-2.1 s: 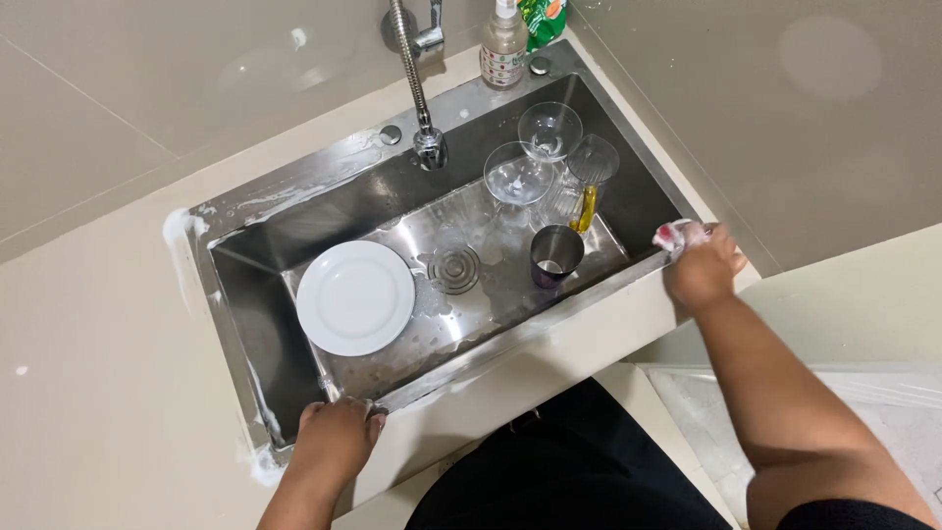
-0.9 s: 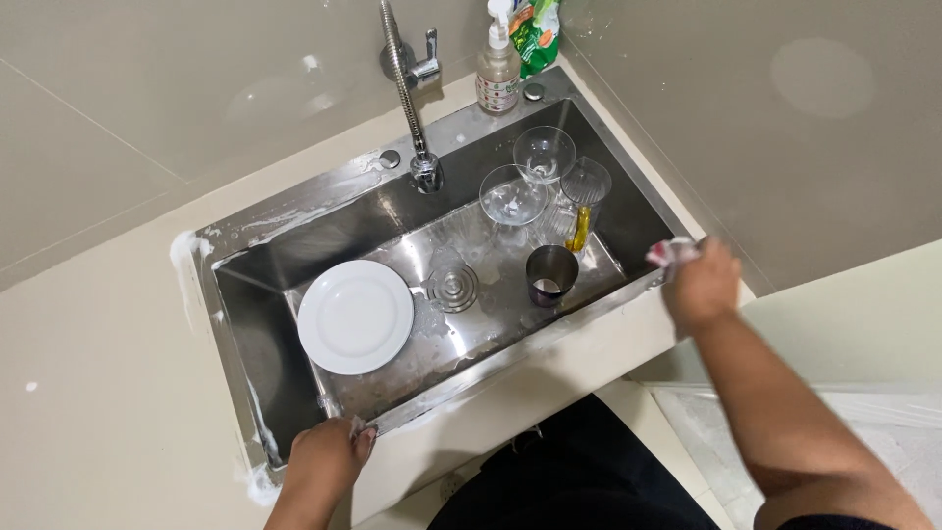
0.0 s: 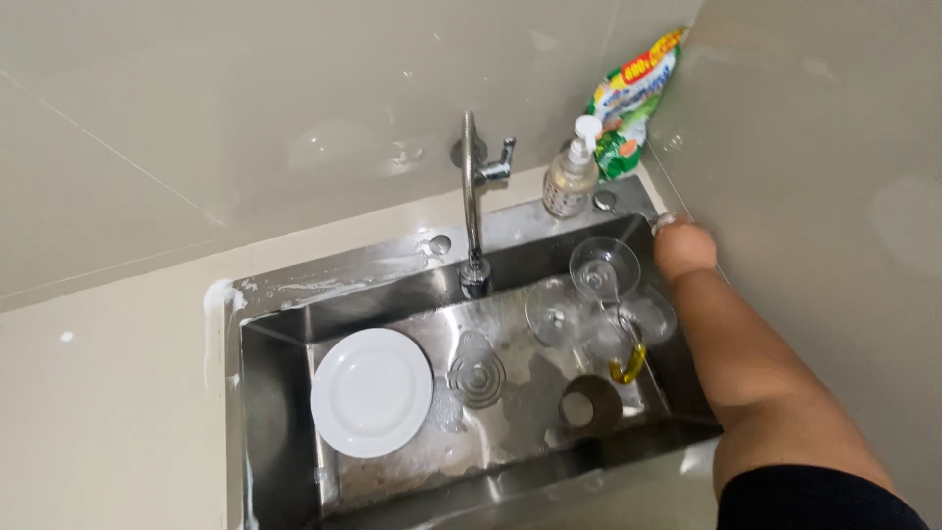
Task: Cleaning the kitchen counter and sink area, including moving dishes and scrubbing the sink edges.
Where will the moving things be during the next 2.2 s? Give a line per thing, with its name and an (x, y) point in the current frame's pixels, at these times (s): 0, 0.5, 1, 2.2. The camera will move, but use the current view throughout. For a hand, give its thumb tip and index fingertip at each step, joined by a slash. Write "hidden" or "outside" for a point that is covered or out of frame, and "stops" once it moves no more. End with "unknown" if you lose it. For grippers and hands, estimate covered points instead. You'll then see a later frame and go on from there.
soapy pink sponge: (664, 224) (645, 198) (697, 300) (617, 467)
right hand: (669, 230)/(677, 228) (650, 213)/(660, 204) (703, 316)/(714, 305) (654, 474)/(650, 451)

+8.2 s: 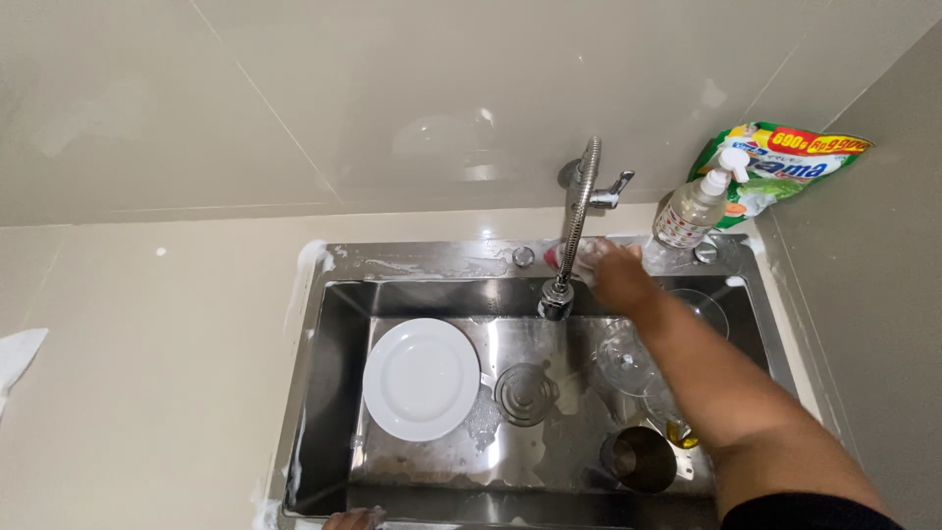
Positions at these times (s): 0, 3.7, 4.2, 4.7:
soapy pink sponge: (574, 258) (732, 294) (730, 253) (745, 272)
right hand: (580, 270)/(572, 259) (724, 271)/(728, 263) (734, 277)/(732, 271) (776, 239)/(791, 238)

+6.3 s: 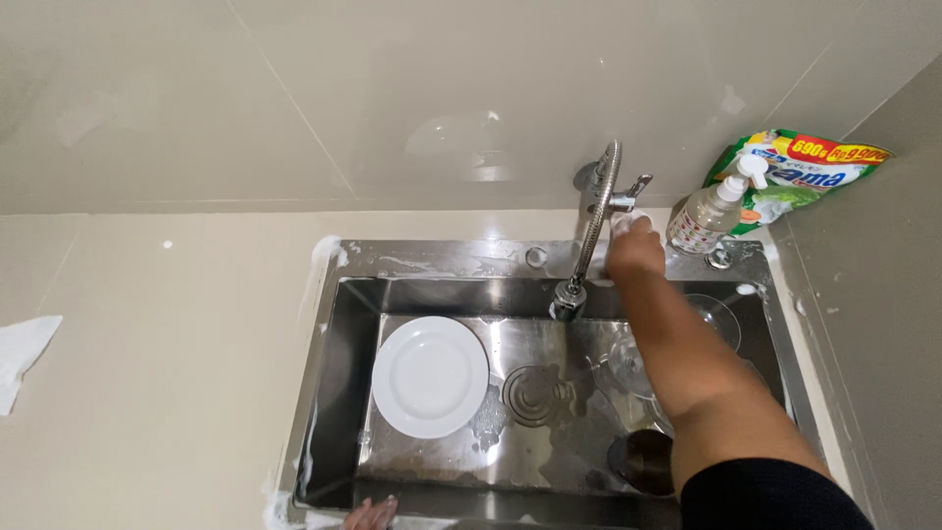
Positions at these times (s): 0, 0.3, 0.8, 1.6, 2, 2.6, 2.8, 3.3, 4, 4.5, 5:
soapy pink sponge: (627, 224) (614, 250) (523, 322) (390, 211) (548, 214) (582, 202) (493, 192) (402, 203) (458, 199) (523, 172) (508, 259)
left hand: (387, 509)/(398, 496) (391, 523)/(388, 484) (327, 459)/(336, 428) (341, 443)/(335, 444) (341, 442)/(332, 446) (347, 443)/(332, 450) (342, 441)/(330, 449) (336, 440)/(331, 443) (349, 442)/(338, 444) (346, 442)/(340, 442) (346, 442)/(348, 440)
right hand: (622, 233)/(634, 231) (615, 254)/(621, 259) (520, 334)/(519, 327) (390, 223)/(394, 225) (498, 214)/(509, 206) (548, 213)/(571, 203) (475, 201)/(498, 197) (416, 217)/(418, 203) (465, 223)/(470, 209) (533, 187)/(536, 178) (510, 242)/(509, 223)

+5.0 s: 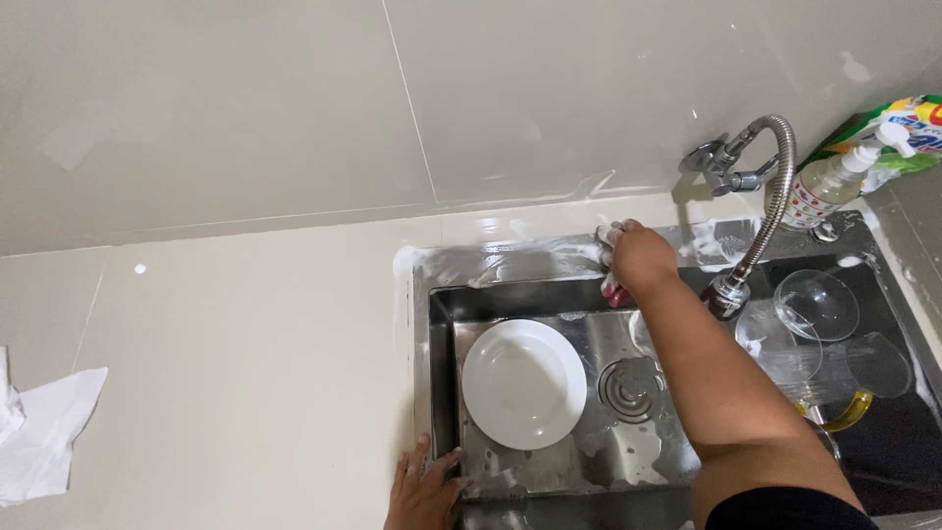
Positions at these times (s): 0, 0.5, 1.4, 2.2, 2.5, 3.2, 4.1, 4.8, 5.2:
soapy pink sponge: (612, 272) (631, 288) (680, 207) (610, 207) (450, 234) (419, 283) (424, 451) (616, 522) (861, 516)
left hand: (463, 497)/(460, 494) (456, 501)/(462, 489) (462, 495)/(456, 492) (447, 496)/(436, 498) (443, 489)/(454, 476) (409, 491)/(416, 460) outside/(355, 515) (445, 521)/(450, 494) outside/(494, 499)
right hand: (614, 255)/(607, 235) (634, 261)/(641, 250) (663, 215)/(676, 194) (587, 206)/(606, 210) (450, 261)/(450, 245) (434, 309)/(416, 295) (442, 479)/(409, 463) outside/(584, 490) (839, 527)/(852, 500)

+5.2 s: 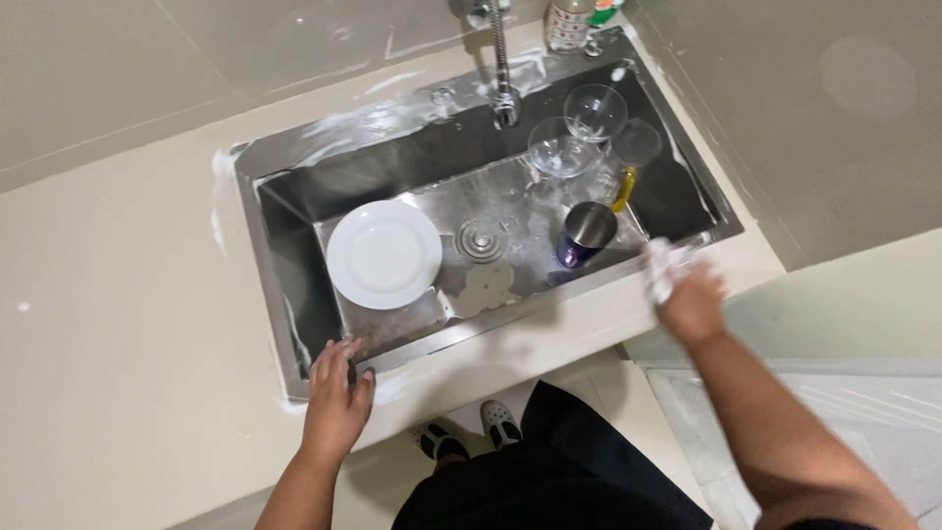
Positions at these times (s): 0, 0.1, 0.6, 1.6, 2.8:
soapy pink sponge: (664, 268) (690, 251) (736, 242) (483, 374) (457, 348)
left hand: (368, 374)/(359, 341) (376, 374)/(365, 341) (380, 367)/(368, 337) (263, 406)/(267, 379) (235, 422)/(247, 396)
right hand: (650, 282)/(658, 259) (663, 279)/(687, 248) (725, 248)/(714, 236) (480, 390)/(469, 359) (450, 365)/(440, 350)

